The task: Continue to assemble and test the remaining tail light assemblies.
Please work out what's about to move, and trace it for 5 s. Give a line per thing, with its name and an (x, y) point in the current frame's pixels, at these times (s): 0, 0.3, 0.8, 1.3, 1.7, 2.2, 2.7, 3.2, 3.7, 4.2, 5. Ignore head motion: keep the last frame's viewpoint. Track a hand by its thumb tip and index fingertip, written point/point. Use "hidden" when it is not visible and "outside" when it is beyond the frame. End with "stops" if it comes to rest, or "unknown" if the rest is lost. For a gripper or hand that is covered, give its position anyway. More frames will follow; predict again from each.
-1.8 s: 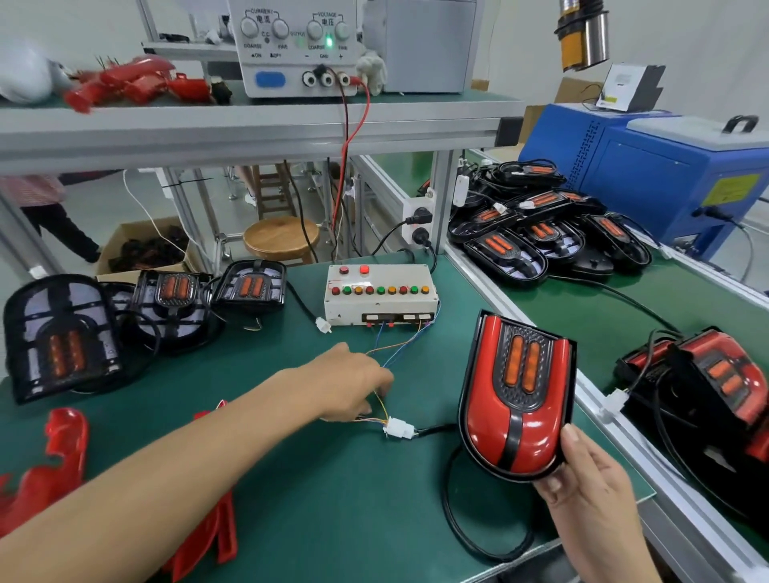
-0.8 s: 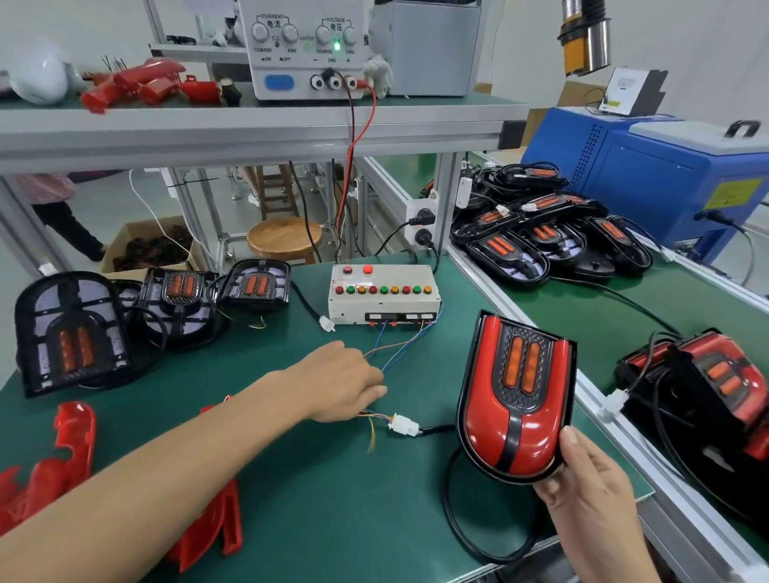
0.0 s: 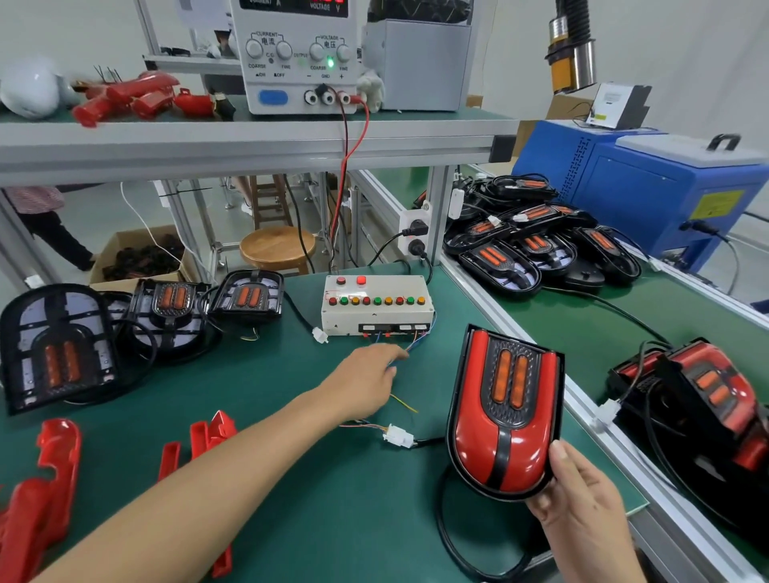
red tail light with black cable: (506, 411) (510, 413) (507, 414) (503, 416) (499, 417) (502, 419) (502, 418) (488, 422) (511, 410) stops
colored test wires with white connector: (367, 423) (365, 422) (366, 418) (366, 418) (366, 418) (366, 418) (366, 418) (383, 416) (372, 394) (393, 386) (392, 383)
left hand: (389, 364)/(404, 347) (383, 346)/(392, 338) (407, 333)/(411, 321) (403, 338)/(413, 313) (400, 339)/(412, 323) (402, 340)/(410, 324) (409, 341)/(421, 338) (403, 439)/(401, 430) (405, 443)/(412, 425) (402, 437)/(396, 432) (411, 440)/(401, 433)
right hand: (548, 447)/(518, 433) (552, 450)/(522, 433) (545, 454)/(517, 432) (541, 451)/(520, 434) (540, 451)/(516, 434) (544, 453)/(521, 429) (541, 446)/(514, 446) (526, 432)/(515, 445) (410, 480)/(425, 462) (407, 446)/(420, 452) (413, 451)/(437, 453)

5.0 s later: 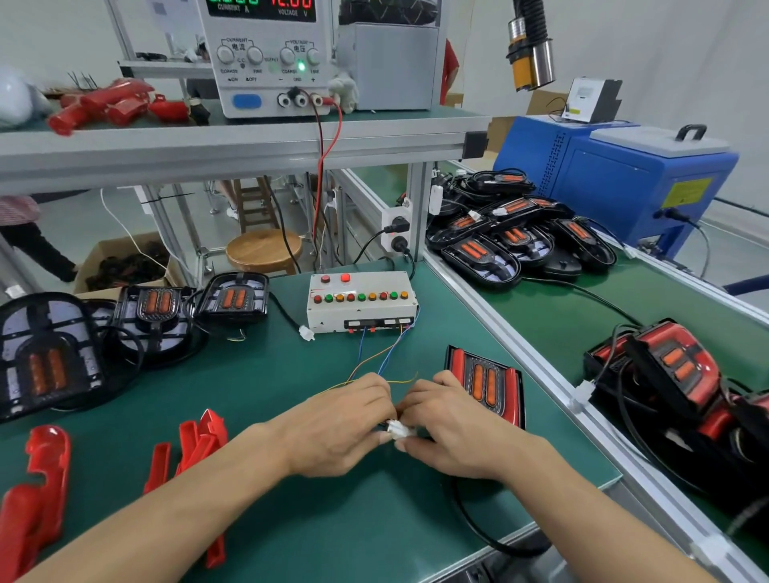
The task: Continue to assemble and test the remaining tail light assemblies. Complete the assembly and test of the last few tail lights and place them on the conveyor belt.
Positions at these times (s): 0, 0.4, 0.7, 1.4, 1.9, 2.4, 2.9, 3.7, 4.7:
red tail light with black cable: (488, 389) (488, 389) (488, 389) (487, 412) (495, 421) (593, 386) (576, 409) (614, 370) (716, 309)
colored test wires with white connector: (375, 375) (373, 377) (366, 377) (347, 391) stops
left hand: (393, 428)/(384, 422) (396, 433)/(378, 429) (380, 432)/(371, 431) (425, 491)/(409, 456) (425, 431)/(417, 441) (443, 422)/(434, 432) (471, 396)/(483, 384) (557, 344)/(569, 344) (567, 333)/(593, 345)
right hand: (396, 437)/(420, 439) (393, 440)/(418, 442) (405, 442)/(435, 445) (501, 416)/(523, 451) (512, 423)/(512, 429) (597, 404)/(554, 388) (569, 427)/(546, 411) (609, 380)/(596, 361) (714, 321)/(693, 294)

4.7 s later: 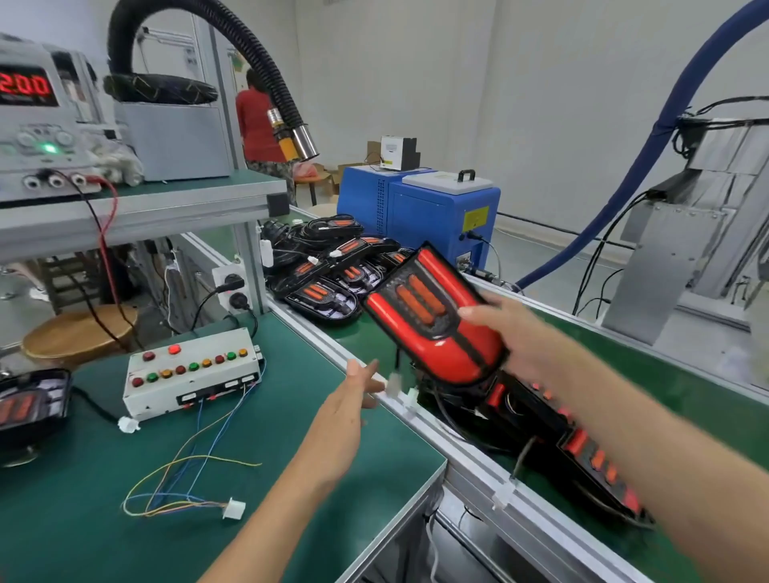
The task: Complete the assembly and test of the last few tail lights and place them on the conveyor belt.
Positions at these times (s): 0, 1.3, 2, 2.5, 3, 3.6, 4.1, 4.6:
red tail light with black cable: (435, 317) (478, 341) (482, 341) hidden hidden hidden hidden hidden
left hand: (348, 360)/(386, 362) (345, 434)/(398, 444) (289, 457)/(348, 456) outside outside outside outside outside
right hand: (450, 324)/(442, 305) (487, 319)/(465, 323) (441, 267)/(419, 231) (96, 536)/(80, 564) outside outside outside outside

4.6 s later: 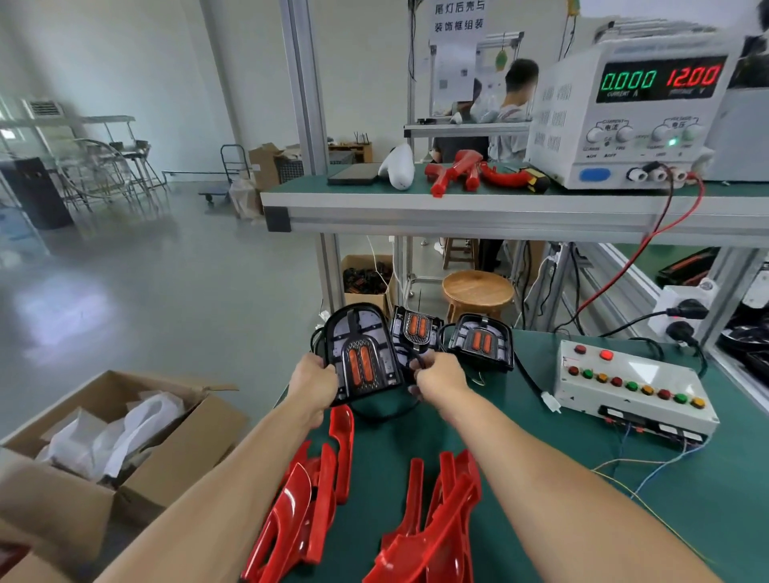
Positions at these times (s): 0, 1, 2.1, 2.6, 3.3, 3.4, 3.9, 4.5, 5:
black tail light housing with cable: (362, 352) (572, 378) outside outside outside outside outside outside outside
curved red lens cover: (421, 537) (421, 537) (421, 537) (455, 499) (576, 558) (597, 581) (618, 512) (610, 546) (604, 547)
left hand: (327, 369)/(331, 372) (506, 403)/(528, 402) (532, 575)/(531, 581) (462, 512)/(436, 498) (586, 562)/(571, 536) (602, 573)/(581, 557) (535, 548)/(518, 574) outside outside
right hand: (425, 380)/(412, 371) (706, 441)/(730, 424) (637, 570)/outside (620, 571)/outside outside/(599, 536) outside/(608, 556) (658, 581)/outside outside outside

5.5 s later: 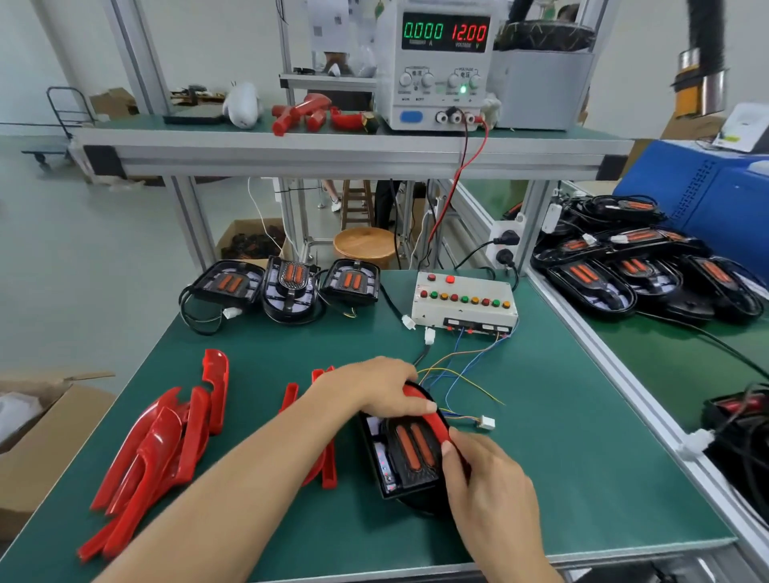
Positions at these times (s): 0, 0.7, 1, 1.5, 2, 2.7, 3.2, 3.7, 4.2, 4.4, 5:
black tail light housing with cable: (406, 445) (409, 448) (430, 431) (435, 439) stops
curved red lens cover: (430, 415) (430, 408) (439, 388) (436, 397) (435, 400) (434, 400) (434, 401) (432, 400) (438, 400) stops
left hand: (434, 403)/(411, 386) (429, 411)/(413, 364) (429, 388)/(400, 348) (425, 406)/(399, 361) (416, 408)/(397, 375) (415, 403)/(399, 379) (410, 399)/(397, 377) (414, 403)/(400, 378) (399, 381)/(400, 379) (406, 377)/(409, 387) (411, 382)/(412, 385)
right hand: (443, 442)/(439, 429) (453, 456)/(444, 448) (488, 431)/(472, 411) (491, 428)/(477, 410) (491, 426)/(475, 407) (488, 423)/(471, 407) (493, 420)/(472, 406) (481, 426)/(473, 412) (491, 430)/(476, 415) (495, 429)/(481, 413) (499, 433)/(482, 416)

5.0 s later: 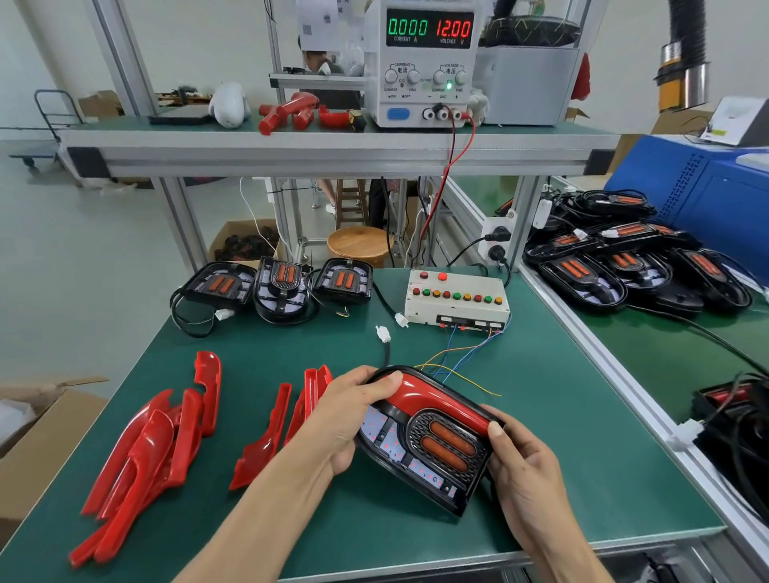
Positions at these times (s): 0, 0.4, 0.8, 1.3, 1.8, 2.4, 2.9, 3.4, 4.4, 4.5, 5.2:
black tail light housing with cable: (429, 440) (428, 439) (436, 440) (432, 440) (438, 441) (435, 437) (432, 441) (434, 444) (425, 444) (426, 444) (435, 425)
curved red lens cover: (209, 388) (209, 388) (209, 388) (209, 388) (209, 388) (209, 388) (209, 388) (209, 388) (246, 356) (264, 340) (391, 417)
left hand: (401, 379)/(404, 382) (400, 377)/(402, 382) (418, 374)/(420, 374) (406, 376)/(411, 374) (409, 374)/(416, 370) (424, 379)/(410, 373) (409, 383)/(403, 381) (357, 364)/(353, 367) (242, 329)/(245, 335) (255, 314)/(258, 309) (393, 396)/(392, 393)
right hand: (491, 428)/(473, 411) (485, 425)/(471, 414) (408, 375)/(404, 375) (414, 373)/(413, 381) (411, 364)/(411, 384) (448, 400)/(429, 392) (474, 442)/(455, 432) (479, 457)/(466, 457) (472, 451)/(459, 446) (472, 452)/(459, 447) (468, 437)/(454, 437)

